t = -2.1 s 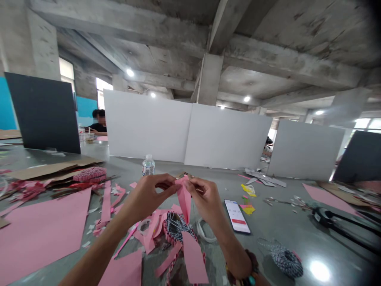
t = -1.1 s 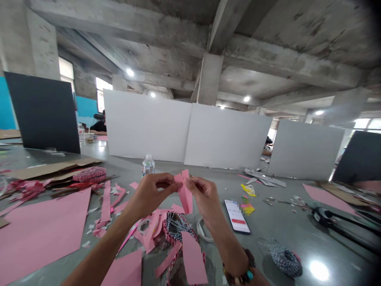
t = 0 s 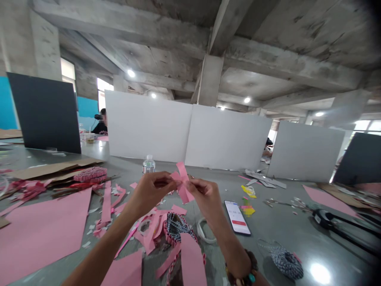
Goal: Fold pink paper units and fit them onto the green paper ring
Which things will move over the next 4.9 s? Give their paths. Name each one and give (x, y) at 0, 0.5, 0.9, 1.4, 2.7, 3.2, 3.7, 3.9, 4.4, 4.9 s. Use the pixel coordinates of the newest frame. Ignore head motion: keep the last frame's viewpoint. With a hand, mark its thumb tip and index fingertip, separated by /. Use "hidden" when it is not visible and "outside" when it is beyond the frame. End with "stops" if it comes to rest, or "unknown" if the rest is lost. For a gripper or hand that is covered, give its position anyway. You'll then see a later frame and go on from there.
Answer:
narrow folded pink paper strip: (183, 182) (185, 182) (181, 181) (184, 179) hidden hidden hidden hidden (187, 190) (187, 189)
wide pink paper piece: (193, 260) (193, 260) (193, 260) (193, 260) (198, 267) (199, 259) (201, 213) (195, 200) hidden hidden
green paper ring with pink units: (179, 269) (179, 269) (179, 269) (179, 269) (182, 270) (177, 262) (172, 255) (175, 242) (179, 227) (184, 228)
left hand: (180, 183)/(175, 191) (181, 183)/(177, 191) (179, 183)/(176, 189) (182, 184)/(177, 193) (186, 253)/(186, 242) unknown
right hand: (185, 183)/(182, 188) (186, 180)/(183, 184) (186, 184)/(183, 186) (189, 180)/(186, 184) (205, 244)/(199, 245) (213, 241)/(207, 240) (206, 204)/(208, 208) (200, 195)/(200, 194) (195, 234)/(187, 227) unknown

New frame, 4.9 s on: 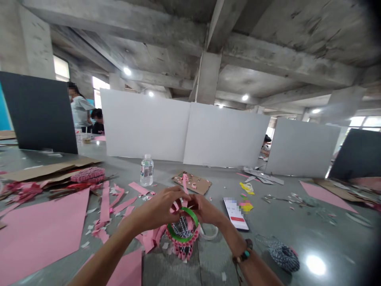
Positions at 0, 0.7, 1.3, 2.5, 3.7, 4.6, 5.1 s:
narrow folded pink paper strip: (185, 188) (189, 189) (190, 186) (191, 203) (195, 204) (183, 204) (177, 230)
green paper ring with pink units: (182, 226) (189, 221) (186, 220) (184, 225) (185, 233) (168, 254) (168, 252)
left hand: (180, 214)/(192, 204) (183, 215)/(195, 196) (182, 215)/(193, 197) (181, 220)/(183, 200) (177, 222)/(181, 202) (170, 256)/(179, 223) (172, 267)/(180, 229)

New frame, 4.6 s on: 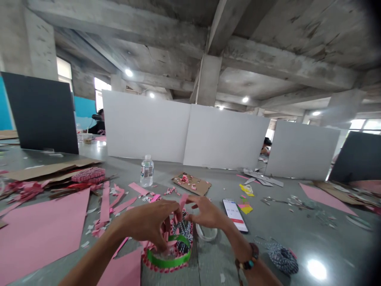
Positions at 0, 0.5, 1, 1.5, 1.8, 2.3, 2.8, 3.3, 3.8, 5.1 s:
narrow folded pink paper strip: (183, 204) (176, 230) (195, 216) (193, 213) (192, 214) (190, 210) (197, 193) (193, 191) (184, 189) (195, 189)
green paper ring with pink units: (167, 253) (167, 251) (169, 268) (168, 270) (167, 271) (162, 274) (159, 273) stops
left hand: (169, 256)/(179, 224) (171, 266)/(179, 230) (166, 284)/(181, 245) outside/(183, 254) (155, 283)/(178, 256) (165, 285)/(182, 251) (186, 206)/(189, 185) (186, 198)/(189, 193) (182, 195)/(185, 191) (178, 196)/(183, 185)
right hand: (189, 219)/(178, 204) (189, 221)/(181, 220) (206, 216)/(198, 213) (204, 208)/(201, 207) (203, 208)/(200, 207) (202, 204)/(201, 202) (198, 196)/(198, 195) (189, 195)/(188, 191) (184, 196)/(178, 195) (185, 193)/(193, 189)

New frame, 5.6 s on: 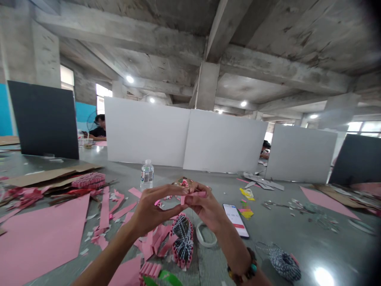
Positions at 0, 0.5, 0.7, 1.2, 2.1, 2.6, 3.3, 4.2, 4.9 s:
narrow folded pink paper strip: (192, 196) (192, 195) (192, 194) (187, 193) (192, 190) (185, 190) (189, 191) (187, 190) (183, 188)
left hand: (183, 206)/(187, 194) (182, 204)/(186, 195) (182, 203)/(186, 195) (181, 198)/(189, 186) (181, 197)/(184, 188) (180, 198)/(188, 187) (180, 197)/(185, 190) (179, 200)/(191, 187) (176, 192)/(180, 187)
right hand: (187, 200)/(191, 194) (186, 199)/(188, 192) (184, 198)/(188, 191) (181, 193)/(187, 193) (185, 191)/(191, 193) (180, 193)/(187, 193) (184, 190)/(188, 191) (181, 196)/(186, 196) (182, 192)/(184, 192)

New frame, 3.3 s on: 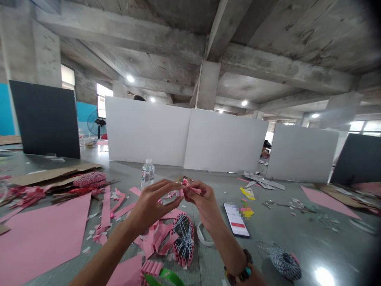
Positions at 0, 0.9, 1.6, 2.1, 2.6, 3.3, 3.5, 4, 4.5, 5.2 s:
narrow folded pink paper strip: (189, 190) (187, 189) (183, 187) (181, 188) (183, 190) (193, 191) (192, 191) (189, 191) (182, 191) (180, 201)
left hand: (181, 196)/(186, 189) (180, 199)/(192, 186) (176, 191)/(181, 186) (177, 189)/(179, 183) (178, 192)/(181, 186) (181, 197)/(186, 190) (180, 196)/(183, 194) (180, 197)/(184, 186) (179, 198)/(186, 185) (183, 204)/(188, 186)
right hand: (185, 189)/(188, 190) (182, 195)/(187, 195) (182, 191)/(185, 191) (182, 193)/(184, 194) (184, 190)/(188, 193) (184, 190)/(189, 191) (184, 190)/(188, 192) (184, 188)/(188, 188) (181, 192)/(178, 188) (182, 202)/(185, 183)

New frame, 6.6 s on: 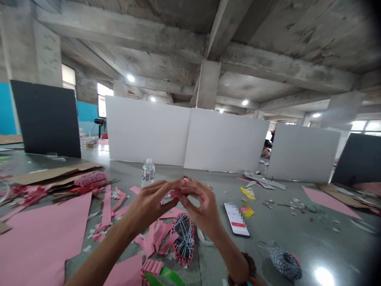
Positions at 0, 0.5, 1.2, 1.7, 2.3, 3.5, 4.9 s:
narrow folded pink paper strip: (177, 193) (179, 200) (184, 194) (181, 193) (182, 195) (182, 193) (155, 184)
left hand: (179, 198)/(184, 184) (183, 203)/(187, 191) (179, 201)/(190, 192) (176, 197)/(181, 194) (178, 198)/(183, 193) (176, 198)/(183, 193) (154, 186)/(159, 190)
right hand: (180, 196)/(180, 188) (181, 201)/(181, 185) (178, 198)/(189, 191) (181, 197)/(188, 192) (181, 195)/(185, 194) (184, 193)/(188, 194) (175, 278)/(166, 259)

